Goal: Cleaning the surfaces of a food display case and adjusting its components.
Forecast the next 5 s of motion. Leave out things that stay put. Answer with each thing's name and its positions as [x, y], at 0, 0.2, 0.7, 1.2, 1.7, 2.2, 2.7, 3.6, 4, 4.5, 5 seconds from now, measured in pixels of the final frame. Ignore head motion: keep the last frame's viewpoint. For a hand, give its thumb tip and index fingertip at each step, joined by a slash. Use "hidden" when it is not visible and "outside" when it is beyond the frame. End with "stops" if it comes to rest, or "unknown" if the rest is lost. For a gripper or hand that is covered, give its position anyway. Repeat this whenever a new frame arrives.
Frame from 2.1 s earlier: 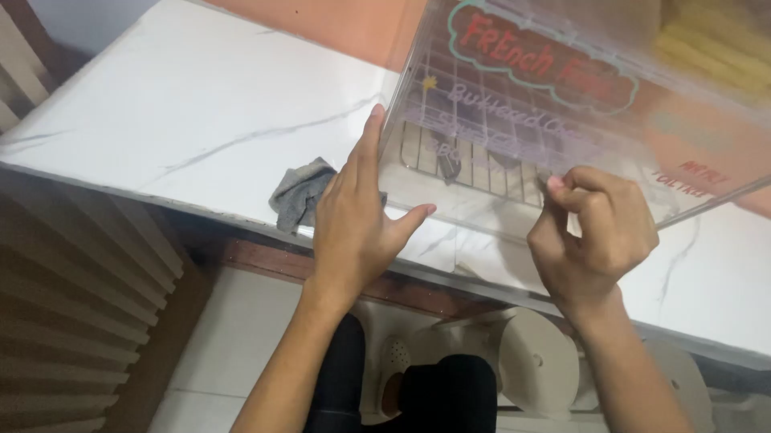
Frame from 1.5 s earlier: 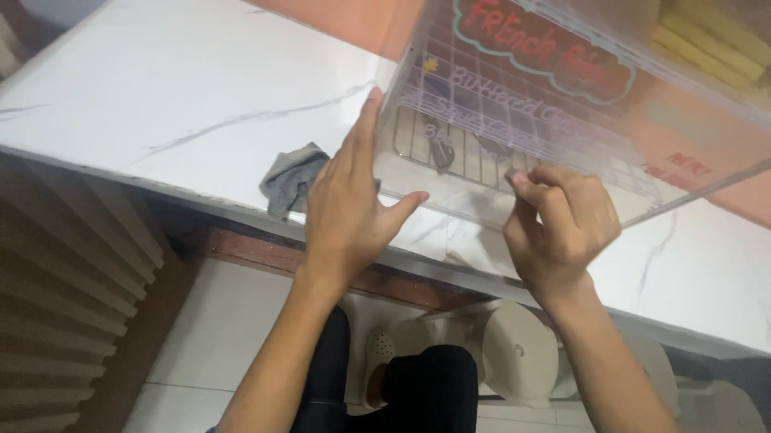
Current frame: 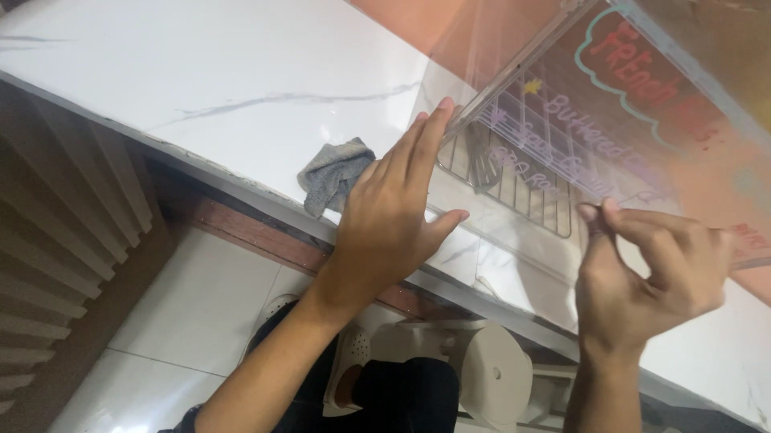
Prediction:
gray cleaning cloth: [334, 173] [334, 173] [334, 173] [334, 173] [334, 173] [334, 173] [334, 173] [334, 173] [334, 173] [334, 173] [468, 212]
small silver coin: [594, 207] [589, 210] [597, 208] [624, 210] [571, 217] [618, 212] [614, 211] [631, 216] [689, 233] [707, 258] [703, 256]
left hand: [467, 217]/[440, 106] [467, 216]/[441, 105] [466, 217]/[441, 108] [470, 217]/[444, 106] [469, 214]/[425, 94] [480, 212]/[444, 86] [472, 212]/[438, 89] [474, 211]/[444, 88] [474, 214]/[446, 94] [479, 214]/[436, 92] [470, 199]/[495, 182]
right hand: [599, 229]/[605, 230] [590, 208]/[598, 227] [599, 227]/[606, 237] [614, 219]/[635, 236] [564, 216]/[592, 232] [603, 207]/[628, 234] [600, 208]/[627, 227] [623, 211]/[635, 232] [688, 224]/[689, 249] [722, 262]/[685, 264] [709, 255]/[682, 264]

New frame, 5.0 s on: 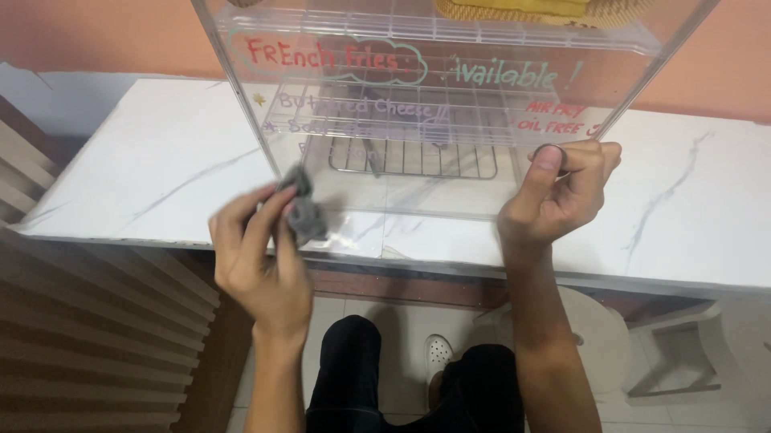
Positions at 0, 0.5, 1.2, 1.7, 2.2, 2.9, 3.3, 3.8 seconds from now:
gray cleaning cloth: [302, 213] [462, 167] [449, 220] [253, 198] [242, 199] stops
small silver coin: [551, 150] [545, 153] [532, 151] [531, 152] [539, 155] hidden hidden hidden
left hand: [286, 205]/[287, 187] [458, 205]/[466, 184] [432, 224]/[446, 216] [231, 209]/[244, 179] [561, 67]/[619, 9] [536, 218]/[583, 229] [490, 192]/[538, 150] [445, 241]/[503, 231]
right hand: [549, 148]/[542, 166] [545, 152]/[538, 167] [536, 153]/[526, 173] [535, 153]/[527, 174] [544, 157]/[535, 171] [596, 183]/[567, 171] [593, 175]/[574, 171] [589, 179]/[567, 181]

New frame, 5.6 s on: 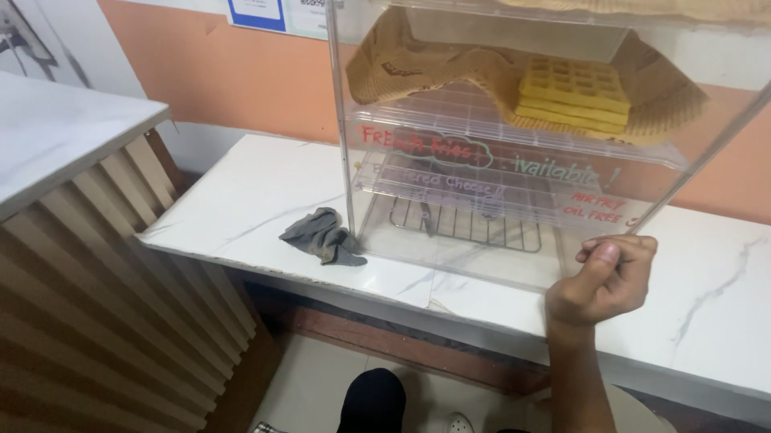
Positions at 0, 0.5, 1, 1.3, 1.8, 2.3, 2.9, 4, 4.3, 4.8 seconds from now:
small silver coin: [607, 245] [508, 169] [516, 179] [546, 169] [570, 202] [491, 313] [496, 407] [493, 428] [476, 399] [474, 392]
right hand: [611, 249]/[595, 251] [510, 182]/[518, 186] [519, 183]/[540, 188] [532, 178]/[556, 183] [567, 201]/[585, 206] [510, 316]/[485, 308] [522, 412]/[477, 376] outside/[502, 421] [489, 421]/[489, 396] [468, 414]/[487, 387]

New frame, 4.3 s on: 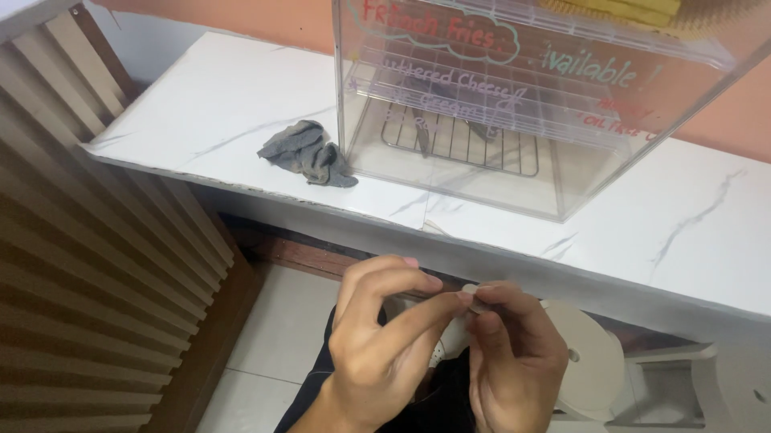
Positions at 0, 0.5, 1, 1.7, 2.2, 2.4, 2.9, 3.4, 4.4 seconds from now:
small silver coin: [473, 297] [470, 292] [466, 292] [467, 296] [562, 121] [574, 70] [556, 61] [576, 53] [462, 129]
left hand: [452, 305]/[460, 291] [451, 305]/[448, 279] [448, 307]/[449, 275] [447, 297]/[449, 277] [362, 114]/[290, 61] [376, 143]/[321, 80] [377, 150]/[337, 91] stops
right hand: [487, 315]/[487, 295] [463, 312]/[483, 287] [475, 308]/[478, 290] [482, 307]/[477, 290] [559, 131]/[578, 124] [569, 79]/[584, 79] [564, 91]/[561, 85] [574, 90]/[570, 83] [464, 135]/[474, 144]

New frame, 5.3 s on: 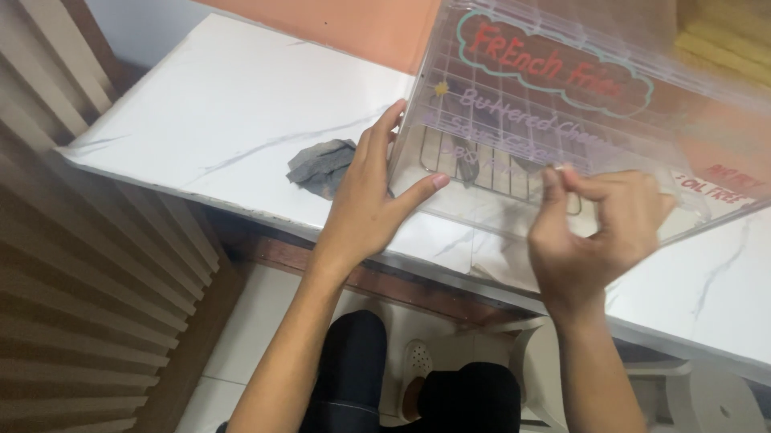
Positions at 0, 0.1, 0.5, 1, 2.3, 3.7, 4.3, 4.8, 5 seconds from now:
small silver coin: [558, 170] [557, 167] [561, 164] [551, 165] [556, 169] [578, 157] [549, 180] [542, 181] [561, 174]
right hand: [560, 176]/[577, 191] [551, 173]/[568, 192] [567, 176]/[581, 188] [558, 170]/[573, 188] [553, 175]/[571, 190] [567, 171]/[580, 186] [539, 190]/[554, 204] [538, 184]/[552, 202] [551, 182]/[565, 200]

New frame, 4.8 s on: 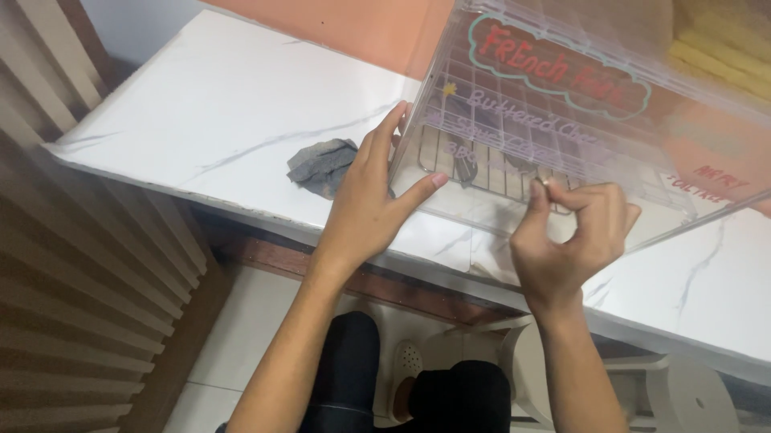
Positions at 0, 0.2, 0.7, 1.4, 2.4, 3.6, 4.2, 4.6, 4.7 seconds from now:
small silver coin: [542, 182] [561, 175] [564, 164] [542, 168] [571, 156] [571, 160] [571, 162] [566, 163] [559, 164]
right hand: [537, 185]/[552, 203] [551, 183]/[564, 201] [554, 169]/[570, 190] [548, 170]/[564, 185] [565, 163]/[579, 182] [562, 163]/[585, 182] [562, 163]/[578, 184] [565, 162]/[579, 175] [555, 163]/[568, 176]

